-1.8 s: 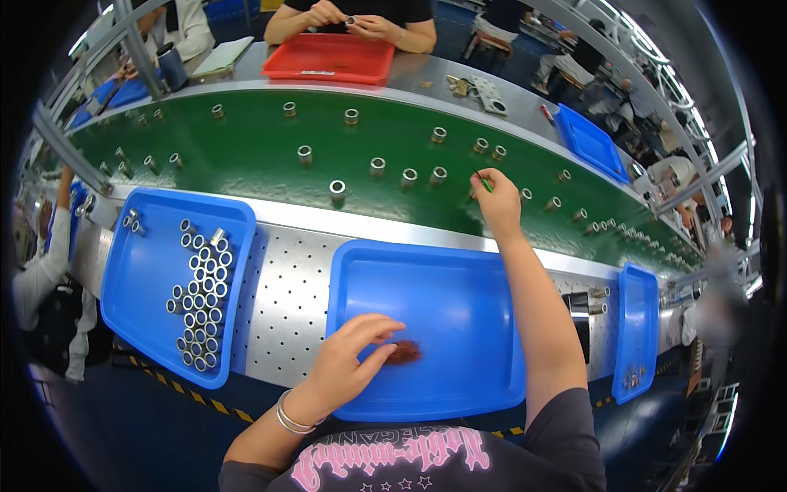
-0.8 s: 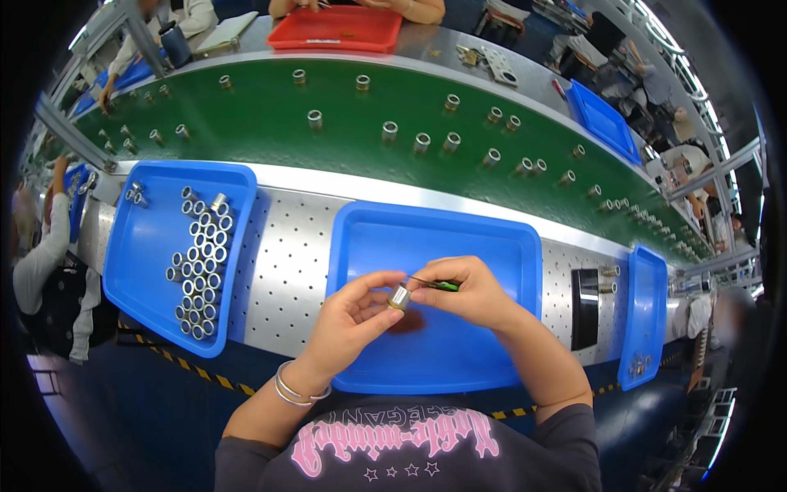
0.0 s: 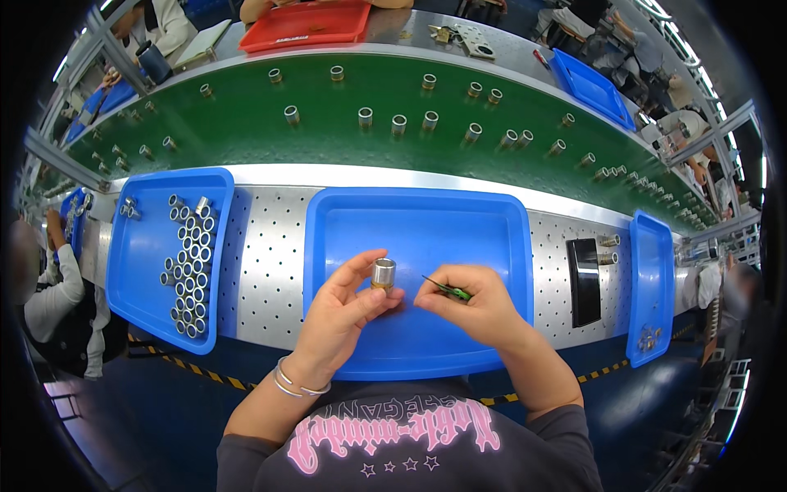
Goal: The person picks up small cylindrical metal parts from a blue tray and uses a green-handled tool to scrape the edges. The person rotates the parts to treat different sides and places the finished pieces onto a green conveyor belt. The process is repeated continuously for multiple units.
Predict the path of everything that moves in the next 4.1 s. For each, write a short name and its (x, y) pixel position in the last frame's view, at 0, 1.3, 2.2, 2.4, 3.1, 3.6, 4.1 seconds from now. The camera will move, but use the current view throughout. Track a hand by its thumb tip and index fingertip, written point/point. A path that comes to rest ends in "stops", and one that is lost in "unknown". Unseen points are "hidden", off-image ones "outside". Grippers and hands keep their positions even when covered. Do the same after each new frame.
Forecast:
green-handled snips: (450, 290) (462, 229) (487, 250) (479, 251) (393, 276) (385, 280) (384, 281)
cylindrical metal part: (384, 273) (397, 294) (367, 270) (367, 272) (349, 257) (346, 263) (345, 264)
left hand: (380, 287)/(381, 251) (392, 310)/(391, 266) (362, 282)/(368, 252) (365, 288)/(369, 255) (349, 275)/(350, 242) (350, 286)/(347, 248) (350, 288)/(346, 249)
right hand: (422, 304)/(423, 299) (434, 239)/(430, 239) (443, 258)/(439, 256) (434, 261)/(429, 259) (387, 282)/(383, 259) (383, 284)/(384, 276) (381, 286)/(383, 277)

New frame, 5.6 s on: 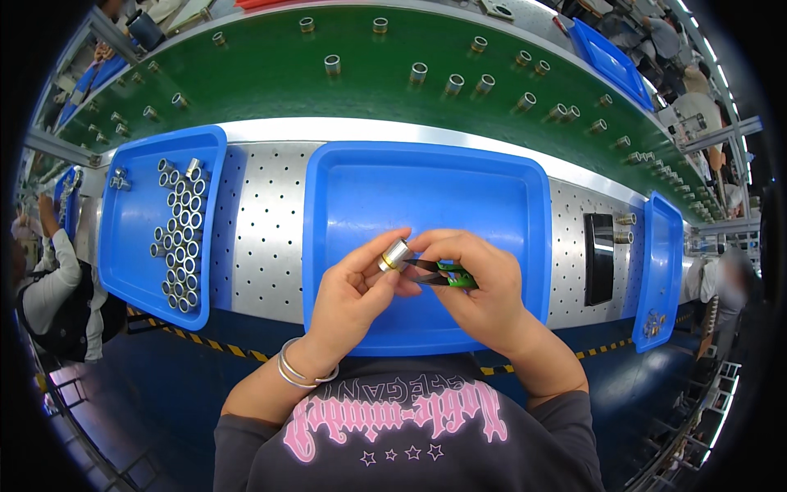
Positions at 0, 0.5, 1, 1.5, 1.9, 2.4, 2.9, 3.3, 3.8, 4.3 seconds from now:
green-handled snips: (444, 273) (483, 241) (422, 266) (423, 267) (444, 257) (418, 72) (400, 128) (403, 244) (453, 280) (445, 288)
cylindrical metal part: (395, 255) (389, 251) (380, 245) (381, 250) (382, 254) (396, 75) stops
cylindrical metal part: hidden hidden hidden hidden hidden hidden (195, 171) (372, 248) (406, 279) (395, 261)
left hand: (397, 274)/(404, 232) (390, 271)/(397, 229) (387, 273)/(381, 221) unknown
right hand: (432, 278)/(429, 254) (456, 256)/(463, 227) (418, 274)/(416, 257) (417, 273)/(413, 258) (413, 264)/(413, 244) (405, 79)/(408, 80) (376, 131)/(374, 119) (398, 251)/(381, 231) (428, 284)/(425, 268) (414, 286)/(414, 275)

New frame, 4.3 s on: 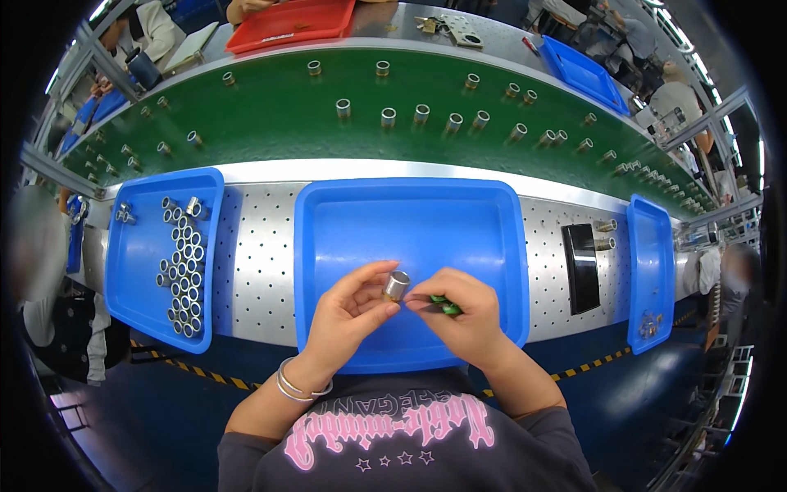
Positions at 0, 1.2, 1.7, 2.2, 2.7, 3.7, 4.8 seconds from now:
green-handled snips: (443, 305) (444, 288) (448, 281) (425, 287) (430, 276) (428, 280) (448, 237)
cylindrical metal part: (396, 285) (401, 297) (381, 280) (386, 293) (395, 285) (380, 277) (361, 272)
left hand: (396, 309)/(392, 262) (382, 297)/(405, 276) (373, 296)/(381, 259) (382, 313)/(387, 270) (371, 310)/(375, 308) (372, 293)/(377, 256) (354, 286)/(359, 252)
right hand: (414, 306)/(414, 296) (416, 300)/(417, 290) (425, 283)/(434, 275) (398, 296)/(394, 288) (406, 284)/(404, 279) (404, 288)/(404, 278) (404, 245)/(412, 241)

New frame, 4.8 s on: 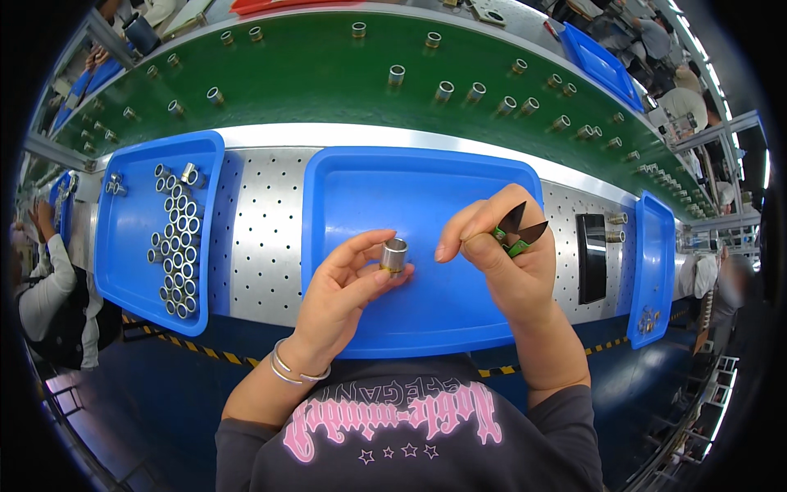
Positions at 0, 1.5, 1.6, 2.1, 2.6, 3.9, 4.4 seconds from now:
green-handled snips: (518, 234) (422, 260) (421, 261) (437, 270) (453, 251) (493, 250) (421, 263)
cylindrical metal part: (393, 256) (387, 242) (387, 242) (379, 241) (379, 240) (390, 256) (380, 241)
left hand: (388, 272)/(390, 233) (385, 268)/(377, 222) (384, 268)/(377, 223) (376, 259)/(375, 221) (363, 249)/(378, 220) (386, 274)/(399, 236) (387, 270)/(376, 221)
right hand: (468, 239)/(475, 233) (422, 268)/(421, 255) (420, 268)/(422, 253) (421, 278)/(418, 259) (428, 256)/(430, 241) (464, 246)/(468, 224) (417, 274)/(417, 255)

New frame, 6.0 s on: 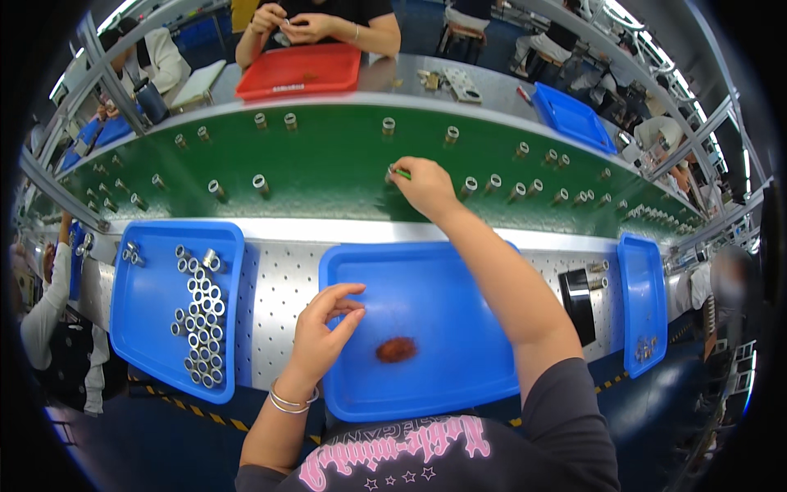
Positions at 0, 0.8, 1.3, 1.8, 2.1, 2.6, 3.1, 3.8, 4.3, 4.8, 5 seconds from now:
green-handled snips: (402, 173) (429, 233) (442, 228) (442, 228) (443, 227) (447, 226) (446, 226) (457, 215) (266, 234) (372, 195) (443, 215)
left hand: (359, 314)/(359, 288) (387, 281)/(389, 260) (387, 283)/(391, 262) (389, 283)/(393, 260) (390, 283)/(392, 261) (389, 277)/(386, 275) (388, 275)/(388, 270) (389, 275)/(389, 266) (396, 273)/(395, 247) (391, 264)/(391, 258) (377, 238)/(381, 229)
right hand: (393, 178)/(395, 176) (422, 237)/(418, 229) (432, 234)/(433, 230) (433, 233)/(434, 228) (434, 235)/(434, 231) (438, 231)/(437, 229) (439, 231)/(440, 230) (443, 216)/(435, 218) (270, 238)/(255, 233) (357, 204)/(354, 202) (431, 218)/(431, 217)

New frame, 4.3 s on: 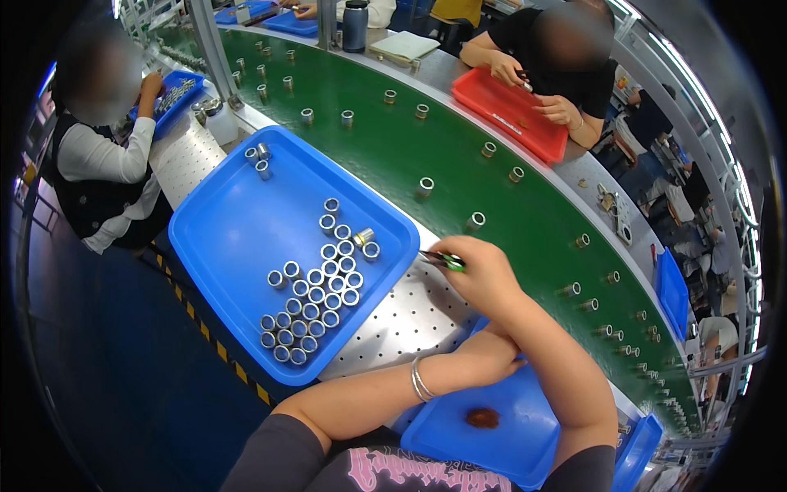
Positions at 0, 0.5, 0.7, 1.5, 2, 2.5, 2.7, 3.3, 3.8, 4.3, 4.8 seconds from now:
green-handled snips: (446, 261) (544, 286) (569, 331) (554, 337) (553, 346) (528, 431) (548, 434) (549, 440) (523, 446) (543, 449) (541, 432)
cylindrical metal part: (306, 117) (306, 117) (306, 117) hidden hidden (517, 439) (524, 433) (533, 431) (523, 428) (519, 408) (517, 418)
left hand: (521, 361)/(532, 339) (529, 356)/(531, 350) (545, 335)/(550, 329) (299, 121)/(300, 119) (434, 196)/(442, 180) (509, 435)/(542, 402) (516, 422)/(528, 405) (512, 437)/(525, 411) (506, 430)/(529, 400) (513, 423)/(521, 388) (507, 433)/(518, 400)
right hand: (448, 267)/(435, 250) (528, 284)/(525, 280) (560, 327)/(559, 325) (550, 334)/(549, 332) (547, 347)/(550, 334) (519, 434)/(518, 423) (531, 437)/(531, 427) (532, 437)/(535, 428) (521, 440)/(532, 426) (532, 438)/(542, 434) (525, 430)/(537, 422)

